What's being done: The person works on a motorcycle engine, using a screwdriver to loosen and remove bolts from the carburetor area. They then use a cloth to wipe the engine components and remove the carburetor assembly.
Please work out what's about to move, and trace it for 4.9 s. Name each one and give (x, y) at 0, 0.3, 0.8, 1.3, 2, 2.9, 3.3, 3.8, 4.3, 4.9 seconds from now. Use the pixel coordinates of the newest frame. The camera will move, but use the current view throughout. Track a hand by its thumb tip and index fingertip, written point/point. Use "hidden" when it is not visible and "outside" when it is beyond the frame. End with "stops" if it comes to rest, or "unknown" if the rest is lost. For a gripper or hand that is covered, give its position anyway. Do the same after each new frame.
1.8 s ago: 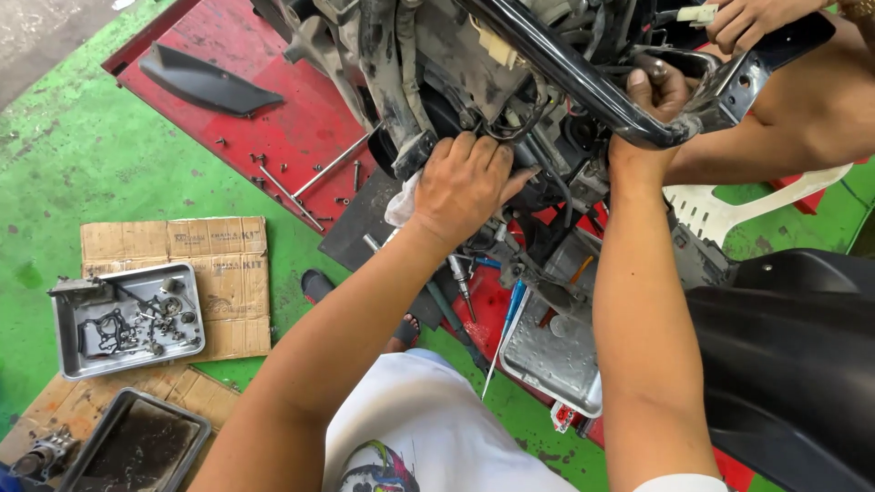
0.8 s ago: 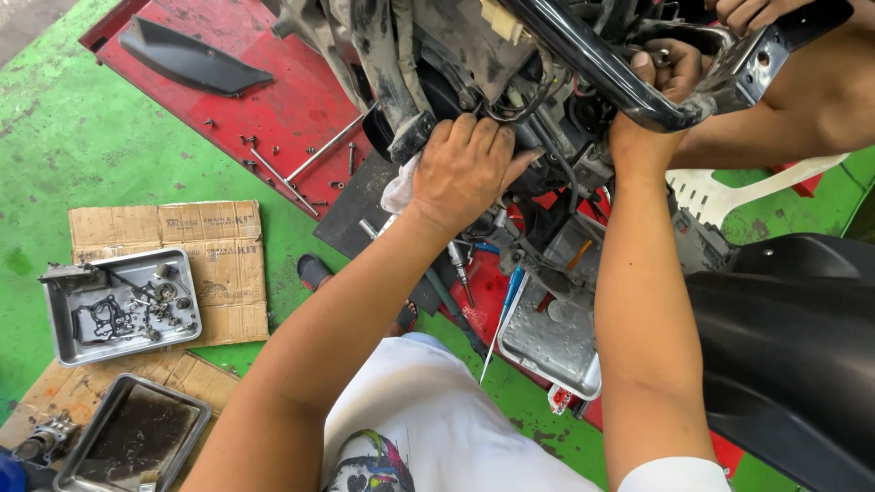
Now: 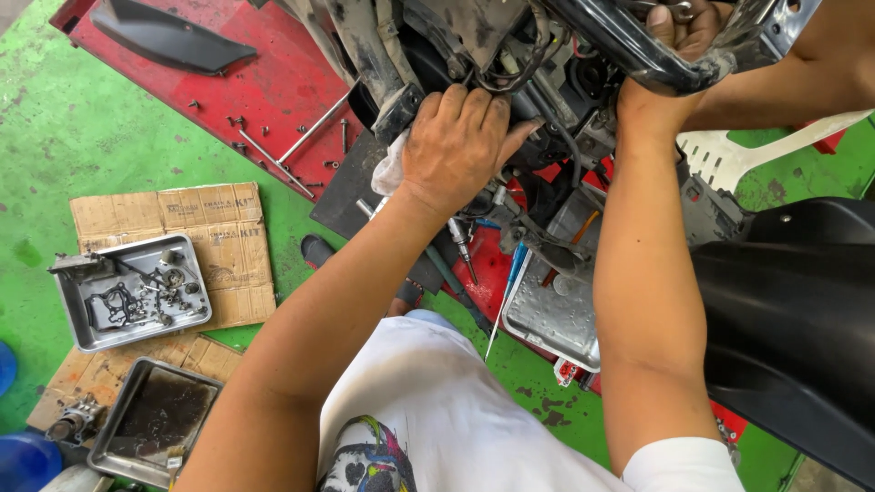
white cloth rag: (388, 169) (386, 168) (389, 167) (397, 168) (420, 177) (518, 181) (518, 183) (522, 179) (488, 182) (355, 85)
small silver combination wrench: (670, 10) (671, 19) outside hidden hidden (498, 270) (484, 273) stops
left hand: (543, 123)/(495, 112) (544, 123)/(494, 115) (544, 124)/(497, 110) (548, 125)/(500, 113) (555, 143)/(501, 122) (564, 94)/(517, 104) (562, 93)/(501, 107) (561, 93)/(511, 111) (515, 111)/(470, 127) (487, 149)/(514, 134)
right hand: (662, 14)/outside (661, 15)/(667, 6) outside outside (674, 158)/(669, 135) (502, 285)/(504, 275) (569, 138)/(584, 120) (556, 130)/(566, 111) (494, 278)/(500, 276) (393, 233)/(393, 231)

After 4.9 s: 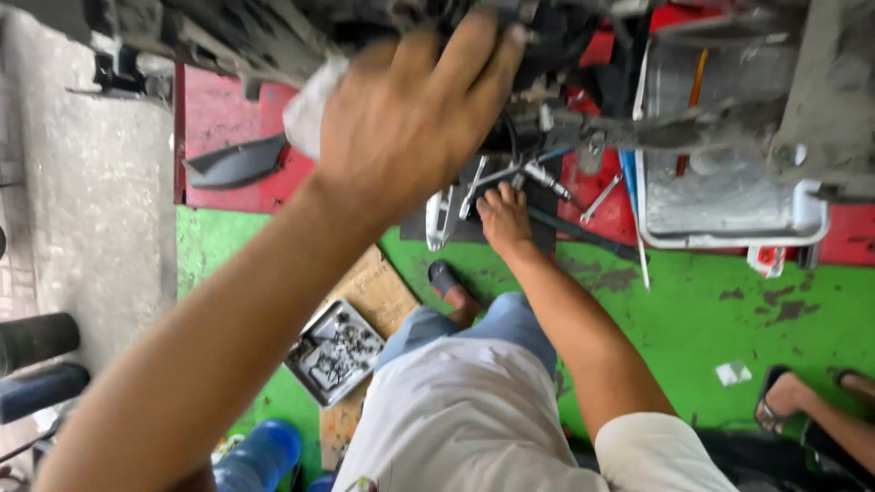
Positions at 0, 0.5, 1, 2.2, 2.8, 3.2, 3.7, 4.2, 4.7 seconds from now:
white cloth rag: (312, 109) (339, 85) (345, 74) (269, 285) (349, 307) (361, 322) (313, 371) (344, 328) (387, 108)
left hand: (484, 74)/(504, 33) (467, 29)/(484, 42) (470, 12)/(480, 26) (258, 221)/(247, 232) (348, 305)/(348, 288) (358, 319)/(359, 315) (304, 350)/(302, 368) (324, 308)/(327, 324) (515, 23)/outside
right hand: (484, 211)/(483, 209) (505, 222)/(509, 212) (609, 143)/(624, 122) (479, 233)/(479, 221) (346, 297)/(342, 292) (360, 310)/(366, 306) (561, 217)/(560, 213) (565, 200)/(569, 193) (565, 196)/(568, 189)

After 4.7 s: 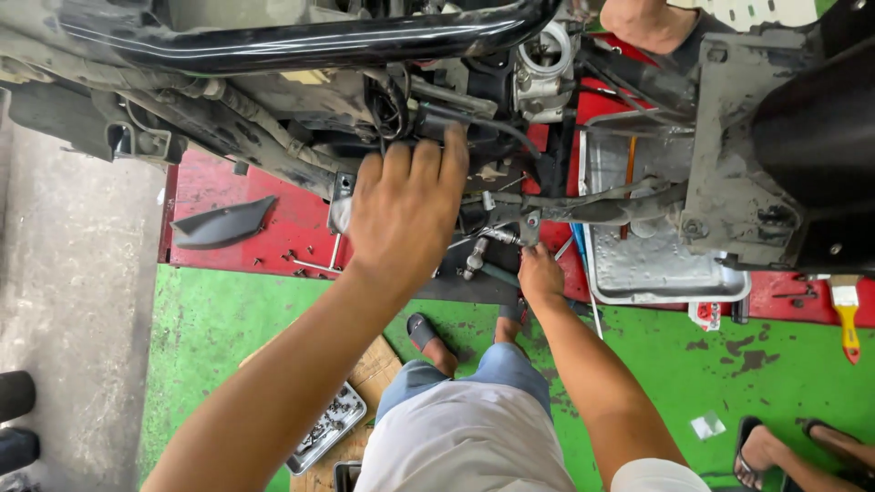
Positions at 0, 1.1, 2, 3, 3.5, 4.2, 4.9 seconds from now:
white cloth rag: (342, 215) hidden hidden (316, 181) (314, 180) (313, 168) (389, 333)
left hand: (439, 155)/(444, 136) (463, 128)/(417, 87) (444, 125)/(398, 91) (446, 130)/(399, 94) (441, 128)/(399, 99) (427, 136)/(409, 150) (527, 242)/(490, 200)
right hand: (523, 259)/(526, 253) (479, 135)/(478, 123) (451, 122)/(459, 127) (446, 129)/(455, 133) (444, 131)/(451, 131) unknown

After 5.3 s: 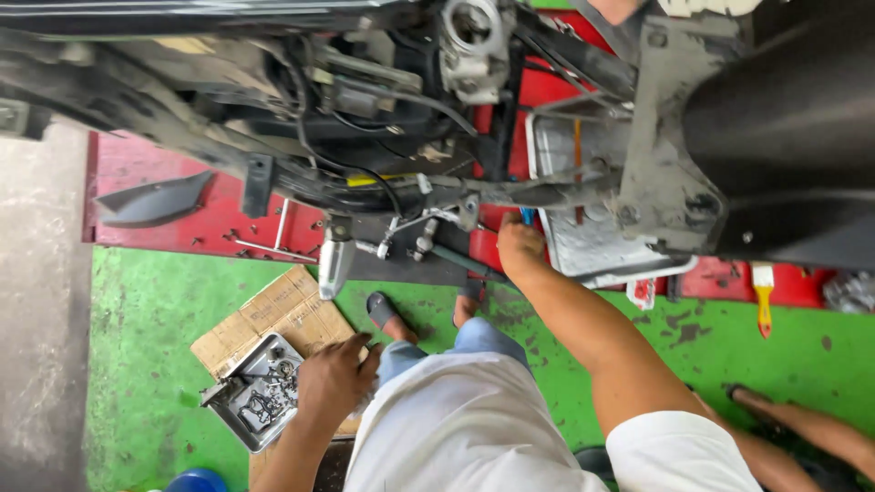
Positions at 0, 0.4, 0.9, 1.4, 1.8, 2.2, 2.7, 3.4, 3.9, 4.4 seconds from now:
white cloth rag: (364, 396) (322, 428) (256, 205) (246, 182) (236, 188) (235, 190) (236, 204) (304, 429) (370, 382) (381, 398)
long blue-handled screwdriver: (528, 219) (520, 268) (466, 312) (395, 327) (380, 308) (378, 301) (347, 287) (328, 267) (321, 267) (334, 262)
left hand: (380, 349)/(367, 339) (312, 384)/(307, 390) (366, 144)/(334, 92) (381, 112)/(326, 103) (375, 104)/(320, 97) (376, 106)/(317, 76) (368, 119)/(317, 90) (273, 345)/(339, 356) (324, 342)/(314, 338) (342, 341)/(344, 325)
right hand: (506, 233)/(520, 216) (520, 243)/(513, 238) (486, 318)/(487, 311) (397, 300)/(391, 288) (363, 277)/(360, 274) (355, 271)/(350, 266) (329, 249)/(318, 239) (347, 221)/(328, 233) (328, 244)/(317, 230) (339, 250)/(323, 222)

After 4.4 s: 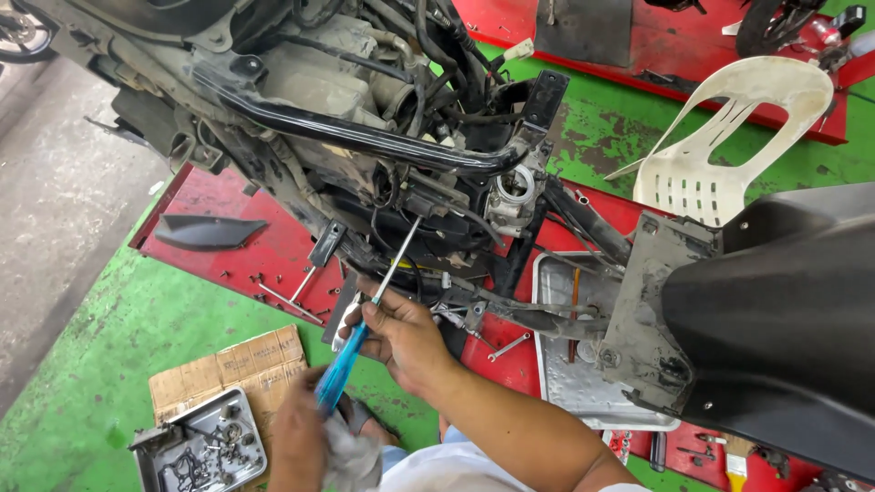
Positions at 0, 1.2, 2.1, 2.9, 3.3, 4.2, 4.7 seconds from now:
white cloth rag: (350, 454) (341, 443) (344, 420) (355, 410) (340, 420) (332, 429) (331, 415)
left hand: (335, 387)/(341, 374) (333, 356)/(347, 403) (336, 342)/(338, 380) (353, 356)/(343, 373) (337, 338)/(349, 369) (339, 339)/(334, 379) (336, 345)/(325, 359)
right hand: (364, 306)/(357, 282) (365, 309)/(355, 283) (447, 238)/(460, 187) (441, 219)/(441, 179) (449, 214)/(441, 180) (450, 215)/(440, 172) (443, 210)/(431, 174)

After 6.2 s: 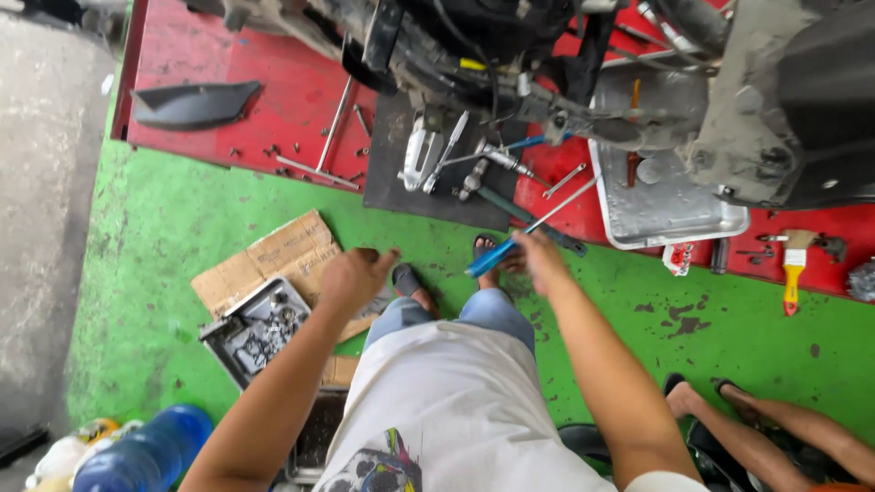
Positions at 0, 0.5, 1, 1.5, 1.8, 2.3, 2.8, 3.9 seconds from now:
white cloth rag: (375, 297) (306, 343) (306, 366) (340, 292) (353, 198) outside outside hidden
long blue-handled screwdriver: (529, 228) (591, 172) stops
left hand: (403, 256)/(385, 272) (308, 322)/(306, 329) (293, 351)/(309, 339) (332, 271)/(342, 266) (506, 55)/(525, 28) outside outside outside
right hand: (514, 231)/(515, 236) (501, 192)/(505, 181) (454, 198)/(446, 191) (492, 196)/(494, 184) (551, 41)/(560, 20) (537, 9)/outside outside/(547, 3) outside/(537, 9)

